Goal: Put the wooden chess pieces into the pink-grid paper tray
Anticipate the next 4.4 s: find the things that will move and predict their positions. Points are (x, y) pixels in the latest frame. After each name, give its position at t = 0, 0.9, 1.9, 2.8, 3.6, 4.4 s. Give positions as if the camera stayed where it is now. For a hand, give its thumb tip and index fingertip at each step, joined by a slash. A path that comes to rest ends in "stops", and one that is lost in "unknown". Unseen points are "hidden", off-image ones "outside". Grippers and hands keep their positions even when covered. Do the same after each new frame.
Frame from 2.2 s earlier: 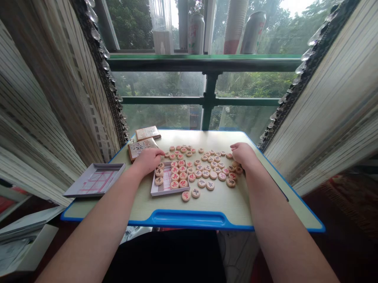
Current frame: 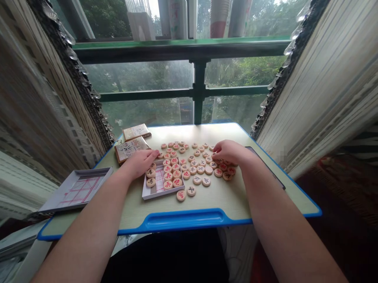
round wooden chess piece with black character: (214, 155) (216, 132) (221, 134) (214, 138) (205, 144) (202, 144)
left hand: (159, 150)/(159, 157) (160, 152)/(160, 157) (162, 154)/(160, 157) (159, 154)/(156, 158) (161, 160)/(159, 165) (154, 149)/(154, 155)
right hand: (215, 157)/(213, 154) (216, 132)/(213, 133) (221, 133)/(219, 135) (215, 138)/(213, 140) (205, 143)/(204, 144) (203, 146)/(201, 142)

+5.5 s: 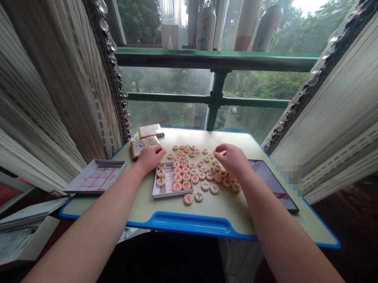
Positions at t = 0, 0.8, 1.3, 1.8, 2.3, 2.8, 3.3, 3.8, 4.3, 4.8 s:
round wooden chess piece with black character: (216, 153) (215, 150) (215, 151) (216, 151) (216, 151) (215, 151) (214, 151) (215, 149) (234, 136) (239, 131)
right hand: (216, 152)/(215, 151) (215, 152)/(213, 148) (216, 152)/(215, 152) (215, 151)/(216, 152) (215, 151)/(216, 152) (215, 151)/(217, 152) (213, 152)/(215, 152) (215, 150)/(216, 148) (233, 136)/(236, 134) (239, 132)/(242, 131)

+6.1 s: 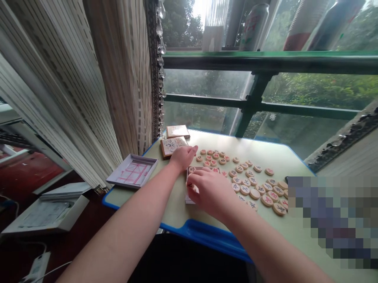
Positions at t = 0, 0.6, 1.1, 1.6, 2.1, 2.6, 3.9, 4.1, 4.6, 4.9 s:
round wooden chess piece with black character: hidden hidden hidden hidden (251, 175) (249, 174) (239, 168) (237, 168) (227, 178) (224, 179)
left hand: (198, 145)/(195, 156) (199, 148)/(194, 159) (198, 161)/(198, 165) (204, 169)/(202, 169) (203, 169)/(201, 170) (201, 169)/(200, 170) stops
right hand: (191, 188)/(190, 189) (193, 189)/(190, 191) (272, 173)/(259, 169) (267, 167)/(258, 165) (253, 172)/(251, 175) (248, 173)/(249, 175) (242, 168)/(235, 161) (238, 168)/(232, 162) (231, 183)/(226, 173) (226, 182)/(218, 172)

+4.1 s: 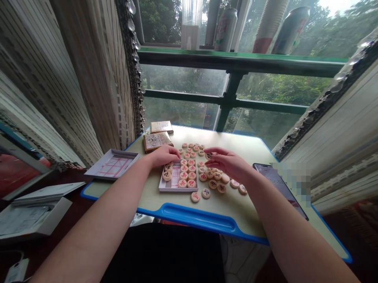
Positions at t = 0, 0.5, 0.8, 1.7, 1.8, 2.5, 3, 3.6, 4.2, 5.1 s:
round wooden chess piece with black character: (208, 156) (197, 164) (195, 165) (196, 164) (196, 164) (183, 183) (178, 182) (175, 184) (173, 185) (166, 185)
left hand: (179, 160)/(180, 161) (179, 159)/(180, 161) (178, 159)/(180, 160) (178, 159)/(180, 160) (178, 159)/(180, 160) (177, 153)/(178, 157) stops
right hand: (209, 156)/(204, 151) (198, 167)/(196, 160) (194, 167)/(189, 159) (193, 169)/(196, 161) (193, 169)/(197, 161) (181, 188)/(183, 181) (174, 186)/(177, 180) (174, 184)/(173, 182) (173, 187)/(173, 188) (210, 158)/(206, 157)

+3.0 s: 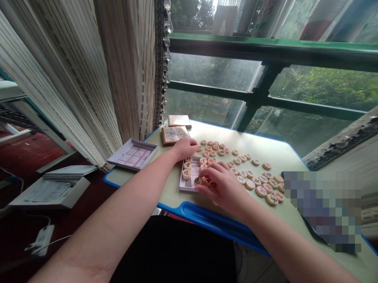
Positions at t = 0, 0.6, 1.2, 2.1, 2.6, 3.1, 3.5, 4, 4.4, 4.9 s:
round wooden chess piece with black character: (198, 182) (194, 183) (192, 183) (186, 183) stops
right hand: (196, 186)/(199, 180) (197, 184)/(194, 181) (196, 187)/(194, 188) (236, 160)/(230, 158) (238, 182)/(235, 170) (244, 184)/(239, 174) (249, 185)/(239, 173) (245, 181)/(237, 171) (238, 176)/(241, 176) (241, 180)/(234, 173)

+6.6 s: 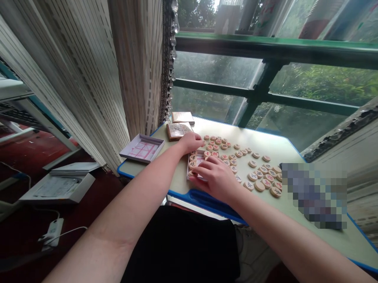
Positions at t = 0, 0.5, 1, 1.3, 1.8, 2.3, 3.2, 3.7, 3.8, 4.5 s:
round wooden chess piece: hidden hidden hidden hidden hidden (252, 175) (219, 157) (211, 158) (211, 159) (214, 155)
left hand: (203, 144)/(201, 147) (203, 144)/(200, 147) (202, 144)/(200, 148) (203, 145)/(201, 148) (203, 145)/(202, 148) (204, 145)/(204, 149) (206, 147)/(205, 151) (205, 145)/(205, 149) (205, 145)/(205, 148) (214, 154)/(209, 156)
right hand: (192, 176)/(192, 175) (193, 176)/(191, 176) (194, 175)/(194, 175) (193, 176)/(193, 178) (236, 152)/(233, 153) (256, 176)/(249, 174) (218, 163)/(215, 159) (212, 164)/(206, 157) (212, 164)/(206, 156) (215, 161)/(213, 162)

